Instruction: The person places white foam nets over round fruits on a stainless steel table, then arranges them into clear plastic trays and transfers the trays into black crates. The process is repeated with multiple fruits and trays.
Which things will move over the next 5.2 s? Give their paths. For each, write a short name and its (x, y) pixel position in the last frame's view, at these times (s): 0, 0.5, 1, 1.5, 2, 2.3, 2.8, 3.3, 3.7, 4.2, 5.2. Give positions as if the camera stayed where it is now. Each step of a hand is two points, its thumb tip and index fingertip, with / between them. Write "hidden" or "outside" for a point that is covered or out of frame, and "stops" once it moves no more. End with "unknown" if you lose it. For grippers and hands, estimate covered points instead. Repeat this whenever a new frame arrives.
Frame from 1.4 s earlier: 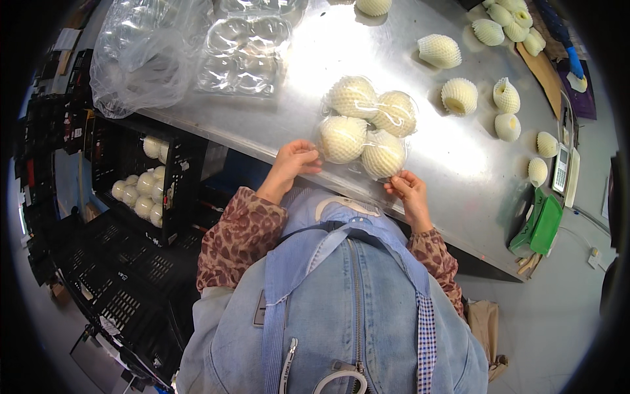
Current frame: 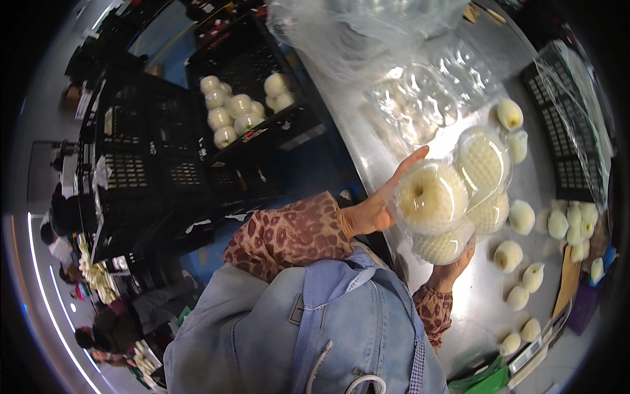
clear plastic tray of four netted pears: (455, 195) (246, 54) (229, 92) (235, 96) (234, 96) (234, 96) (235, 94) (234, 85) (224, 88) stops
empty clear clamshell tray: (433, 91) (433, 91) (433, 91) (433, 91) (433, 91) (431, 98) (442, 107) (447, 219) (453, 218) stops
round yellow pear: (508, 256) (508, 256) (508, 256) (508, 256) (508, 256) (508, 256) (508, 256) (508, 256) (508, 256) (507, 274) (429, 258)
white foam net: (510, 255) (510, 255) (510, 255) (510, 255) (510, 255) (510, 255) (510, 255) (510, 255) (510, 255) (510, 275) (446, 289)
left hand: (392, 225)/(426, 163) (219, 67)/(242, 60) (231, 81)/(232, 87) (231, 91)/(226, 97) (228, 91)/(219, 96) (229, 91)/(220, 92) (229, 89)/(219, 90) (239, 81)/(232, 87) (298, 121)/(306, 117) (394, 261)/(413, 241) (430, 243)/(451, 250)
right hand: (462, 235)/(461, 219) (363, 138)/(362, 134) (374, 137)/(375, 138) (401, 149)/(404, 150) (431, 163)/(441, 169) (433, 161)/(440, 167) (455, 163)/(454, 167) (428, 290)/(430, 291) (462, 290)/(479, 303) (495, 272)/(517, 275) (465, 286)/(460, 273)

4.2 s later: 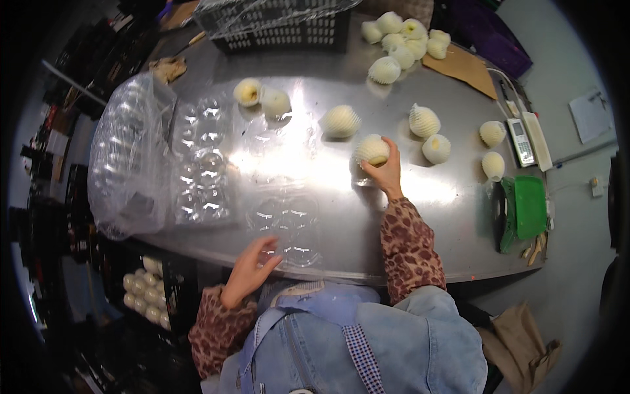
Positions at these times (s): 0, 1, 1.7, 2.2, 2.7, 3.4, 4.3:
round yellow pear: (372, 151) (281, 235) (325, 264) (308, 238) (308, 239) (272, 249) (280, 250)
white foam net: (371, 149) (319, 230) (319, 231) (328, 235) (317, 240) (278, 248) (280, 250)
left hand: (281, 260)/(275, 237) (258, 234)/(282, 214) (319, 284)/(317, 232) (309, 240)/(303, 219) (296, 238)/(303, 226) (257, 251)/(255, 247) (258, 256)/(257, 257)
right hand: (362, 164)/(381, 138) (333, 208)/(319, 210) (344, 218)/(337, 216) (330, 256)/(333, 213) (306, 267)/(305, 214) (278, 263)/(262, 233) (343, 117)/(378, 111)

